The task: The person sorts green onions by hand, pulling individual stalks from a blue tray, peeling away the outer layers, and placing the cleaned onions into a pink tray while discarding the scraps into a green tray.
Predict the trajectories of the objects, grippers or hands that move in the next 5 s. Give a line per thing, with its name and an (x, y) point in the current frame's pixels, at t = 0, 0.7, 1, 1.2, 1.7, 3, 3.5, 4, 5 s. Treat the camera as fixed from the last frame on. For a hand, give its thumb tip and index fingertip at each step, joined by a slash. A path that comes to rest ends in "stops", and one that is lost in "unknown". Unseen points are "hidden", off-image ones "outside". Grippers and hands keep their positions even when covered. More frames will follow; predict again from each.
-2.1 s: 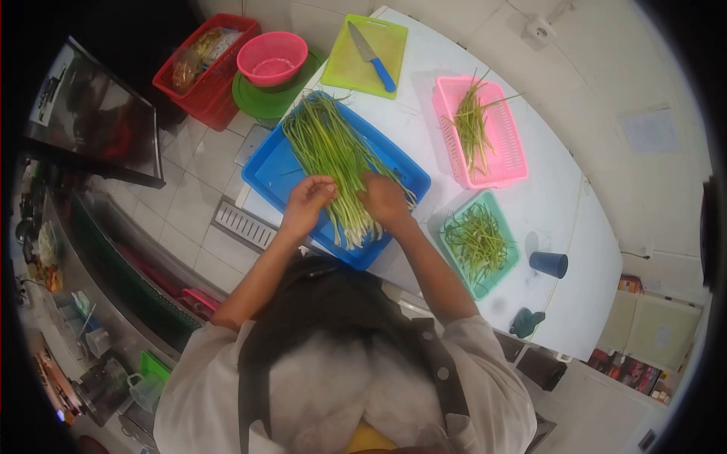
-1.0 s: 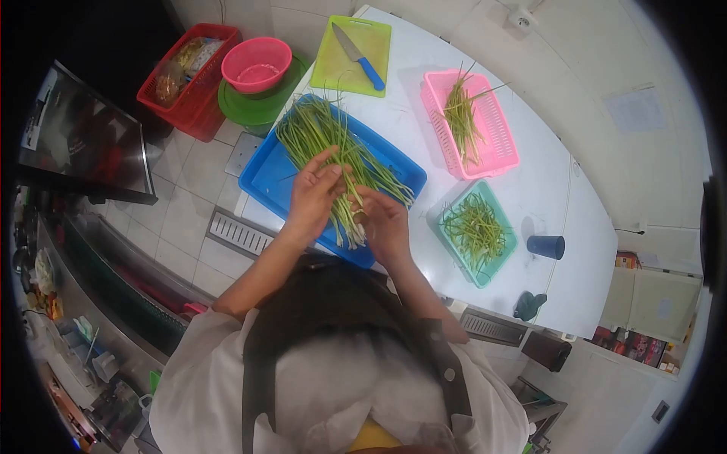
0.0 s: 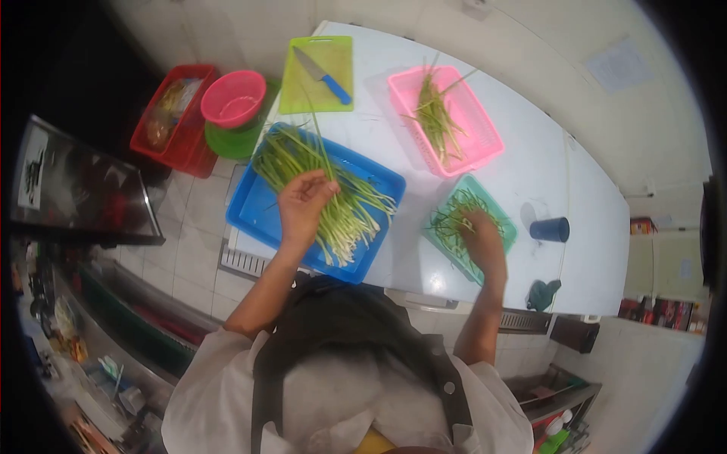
green onion stalk: (327, 168) (344, 211) (313, 190) (308, 182) (381, 206) (329, 200) (344, 207) (332, 205) (295, 177)
long peeled onion leaf: hidden (346, 288) (394, 296) (498, 203) hidden hidden hidden hidden hidden
thin onion leaf scrap: hidden hidden hidden hidden hidden hidden hidden (369, 167) (389, 241)
left hand: (332, 184)/(325, 174) (344, 200)/(344, 188) (305, 177)/(301, 171) (304, 173)/(305, 167) (384, 230)/(377, 207) (327, 207)/(330, 198) (338, 226)/(348, 225) (333, 213)/(342, 210) (287, 167)/(291, 161)
right hand: (461, 228)/(464, 214) (359, 244)/(358, 238) (400, 289)/(398, 292) (482, 242)/(479, 246) (390, 191)/(384, 185) (337, 219)/(337, 214) (348, 202)/(352, 183) (356, 198)/(352, 197) (446, 229)/(460, 206)

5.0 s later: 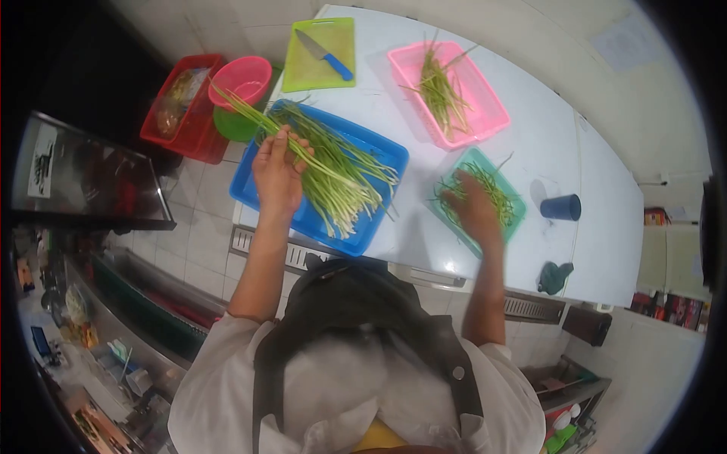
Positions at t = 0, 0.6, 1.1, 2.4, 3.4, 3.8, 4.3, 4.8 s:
green onion stalk: (290, 142) (267, 166) (292, 147) (339, 152) (363, 180) (349, 176) (393, 189) (384, 171)
thin onion leaf scrap: (389, 209) (381, 260) (481, 183) hidden hidden hidden hidden hidden
withered onion leaf tip: hidden hidden hidden hidden (417, 136) (528, 150) (456, 166) (426, 170)
left hand: (280, 132)/(286, 128) (253, 147)/(262, 140) (284, 131)/(294, 126) (343, 157)/(351, 153) (371, 187)/(373, 191) (358, 183)/(359, 190) (388, 204)/(388, 210) (383, 180)/(393, 191)
right hand: (447, 196)/(461, 173) (359, 243)/(362, 242) (468, 200)/(473, 182) (491, 207)/(496, 193) (398, 156)/(394, 160) (504, 142)/(497, 143) (428, 160)/(422, 148) (399, 170)/(396, 165)

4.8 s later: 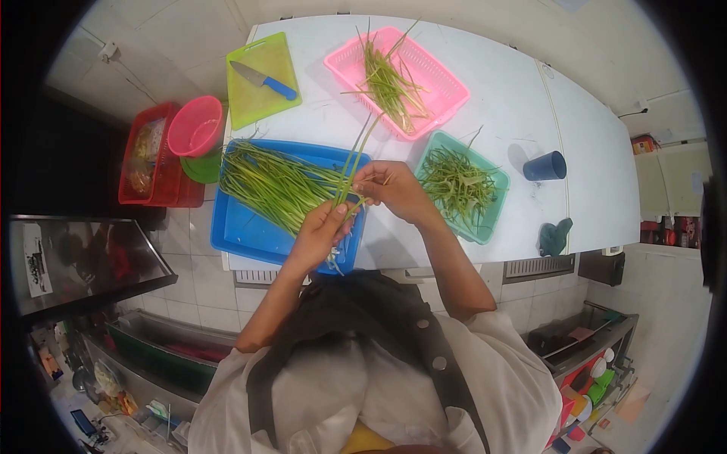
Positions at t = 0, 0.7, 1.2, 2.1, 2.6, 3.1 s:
green onion stalk: (342, 195) (320, 205) (326, 205) (306, 206) (354, 198) (352, 144)
left hand: (343, 205)/(357, 211) (320, 212)/(333, 224) (324, 210)/(341, 220) (302, 215)/(319, 226) (342, 218)/(350, 230) (358, 137)/(373, 141)
right hand: (356, 190)/(353, 185) (408, 180)/(401, 179) (347, 201)/(340, 198) (399, 134)/(392, 134) (376, 176)/(374, 181) (479, 186)/(486, 167)

